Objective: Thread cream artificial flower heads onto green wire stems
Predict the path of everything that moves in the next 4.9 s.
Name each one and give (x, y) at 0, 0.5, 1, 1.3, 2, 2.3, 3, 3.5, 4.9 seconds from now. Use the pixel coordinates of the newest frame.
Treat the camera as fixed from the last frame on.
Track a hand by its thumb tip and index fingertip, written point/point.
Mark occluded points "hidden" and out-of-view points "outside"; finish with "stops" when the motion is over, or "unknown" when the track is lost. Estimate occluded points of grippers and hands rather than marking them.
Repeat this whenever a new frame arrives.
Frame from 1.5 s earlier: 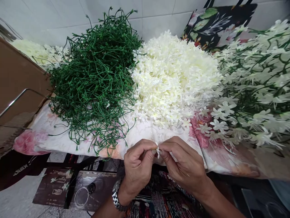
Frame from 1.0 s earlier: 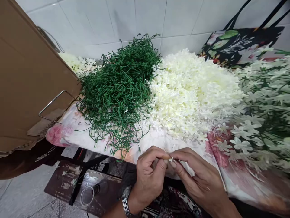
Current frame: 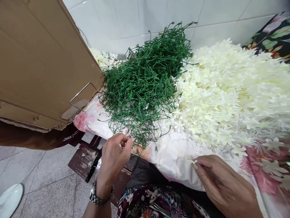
cream flower head: (193, 162) (193, 163) (193, 162) (220, 177) (217, 182) (209, 186) (211, 179) (207, 175) (199, 163)
green wire stem: hidden (145, 141) (149, 142) (188, 148) (218, 169) (203, 174) (197, 173) (199, 173) (190, 164)
left hand: (130, 139)/(128, 148) (142, 141)/(144, 145) (140, 139)/(147, 141) (175, 160)/(177, 168) (202, 170)/(222, 166) (196, 169)/(209, 181) (196, 171)/(201, 178) (197, 170)/(203, 181) (191, 163)/(190, 171)
right hand: (197, 170)/(196, 167) (196, 170)/(195, 167) (198, 167)/(196, 167) (220, 174)/(218, 176) (225, 182)/(223, 188) (218, 188)/(214, 192) (221, 184)/(214, 187) (217, 181)/(213, 189) (208, 175)/(207, 165)

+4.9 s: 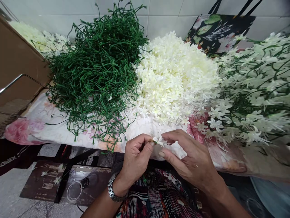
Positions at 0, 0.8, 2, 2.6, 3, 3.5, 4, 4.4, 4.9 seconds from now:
cream flower head: (159, 140) (160, 146) (156, 142) (158, 148) (158, 144) (156, 143) stops
left hand: (153, 142)/(153, 150) (157, 145)/(159, 153) (152, 143)/(154, 153) (158, 145)/(156, 152) (156, 145)/(154, 152) (155, 142)/(153, 150) (156, 141)/(154, 149) (157, 143)/(155, 151) (156, 141)/(154, 147)
right hand: (164, 147)/(163, 140) (167, 146)/(162, 149) (160, 142)/(157, 147) (167, 149)/(160, 150) (166, 146)/(160, 150) (162, 142)/(158, 146) (164, 143)/(159, 145) (164, 144)/(159, 149) (163, 143)/(159, 144)

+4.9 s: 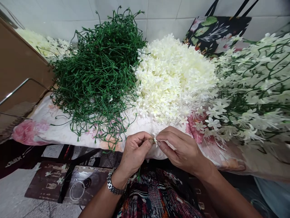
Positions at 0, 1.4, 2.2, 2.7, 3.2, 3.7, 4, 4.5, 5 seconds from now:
cream flower head: (155, 140) (133, 138) (136, 137) (145, 134) (170, 137) (153, 128) (147, 131) (142, 134) (140, 137)
green wire stem: (150, 142) (145, 138) (147, 136) (156, 134) (165, 139) (154, 133) (152, 132) (148, 135) (146, 136)
cream flower head: hidden hidden hidden hidden hidden (172, 136) (165, 138) (165, 140) (162, 143)
thin white flower stamen: hidden hidden hidden (175, 130) (186, 128) (188, 134) (174, 138) (170, 141) (166, 144)
left hand: (155, 139)/(153, 146) (151, 136)/(150, 139) (151, 134)/(151, 138) (160, 134)/(159, 137) (164, 141)/(176, 139) (173, 133)/(168, 133) (168, 136)/(161, 136) (165, 138)/(156, 139) (159, 140)/(153, 140)
right hand: (161, 142)/(157, 143) (185, 125)/(179, 127) (178, 125)/(173, 130) (179, 128)/(176, 129) (187, 129)/(184, 123) (190, 135)/(188, 131) (178, 139)/(177, 138) (173, 141)/(171, 141) (171, 146)/(167, 146)

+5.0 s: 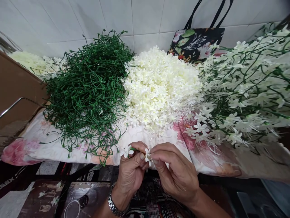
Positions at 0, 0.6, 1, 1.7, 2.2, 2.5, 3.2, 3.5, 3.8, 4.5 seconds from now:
cream flower head: (127, 151) (126, 152) (123, 153) (128, 155) (127, 155) (132, 155) (130, 158) (126, 156) (128, 156) (132, 158)
green wire stem: (133, 150) (132, 150) (129, 151) (133, 154) (133, 151) (143, 154) (139, 157) (134, 156) (135, 157) (140, 157)
cream flower head: (148, 156) (148, 155) (144, 155) (147, 153) (153, 152) (155, 153) (149, 155) (146, 154) (146, 154) (153, 154)
left hand: (145, 154)/(141, 153) (145, 153)/(142, 151) (143, 152)/(138, 152) (144, 151)/(144, 154) (140, 149)/(144, 154) (145, 152)/(151, 150) (147, 156)/(147, 159) (143, 154)/(141, 157) (145, 156)/(144, 162) (144, 156)/(150, 156)
right hand: (158, 159)/(151, 160) (154, 157)/(147, 157) (145, 163)/(145, 140) (149, 155)/(145, 152) (155, 151)/(155, 154) (156, 151)/(157, 155) (149, 156)/(149, 155) (143, 163)/(143, 146) (149, 158)/(144, 148) (154, 154)/(152, 154)

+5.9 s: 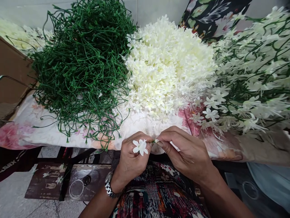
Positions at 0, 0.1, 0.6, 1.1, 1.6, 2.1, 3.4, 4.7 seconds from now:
cream flower head: (140, 147) (141, 146) (142, 143) (143, 142) (137, 143) (139, 144) (140, 141) (140, 138)
green wire stem: (152, 142) (153, 142) (149, 140) (147, 141) (146, 142) (149, 142) (148, 141) (146, 139)
cream flower head: (157, 141) (157, 141) (153, 139) (150, 139) (153, 140) (154, 143) (153, 141) (151, 138)
left hand: (151, 142)/(156, 147) (151, 141)/(156, 146) (147, 140)/(151, 147) (144, 141)/(149, 146) (146, 141)/(149, 146) (148, 142)/(152, 149) (146, 142)/(148, 149) (143, 140)/(148, 145)
right hand: (163, 142)/(156, 144) (163, 141)/(156, 144) (158, 138)/(153, 143) (154, 138)/(151, 142) (156, 147)/(152, 136) (159, 142)/(155, 144) (158, 140)/(153, 141) (155, 138)/(150, 141)

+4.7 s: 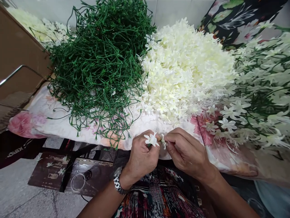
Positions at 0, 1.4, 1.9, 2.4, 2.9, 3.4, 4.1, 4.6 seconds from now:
cream flower head: (152, 140) (149, 140) (233, 164) hidden hidden hidden hidden hidden
green wire stem: (158, 142) (158, 140) (249, 149) hidden hidden hidden hidden hidden
cream flower head: (164, 141) (164, 140) (266, 125) hidden hidden hidden hidden hidden
cream flower head: hidden hidden hidden hidden hidden (176, 116) (173, 124) (169, 129)
left hand: (154, 142)/(160, 148) (156, 140)/(161, 147) (172, 147)/(165, 124) unknown
right hand: (169, 142)/(164, 144) (172, 141)/(165, 144) (257, 138)/(260, 134) outside (214, 134)/(206, 129) (188, 113)/(181, 115) (187, 126)/(180, 122) (177, 129)/(175, 120)

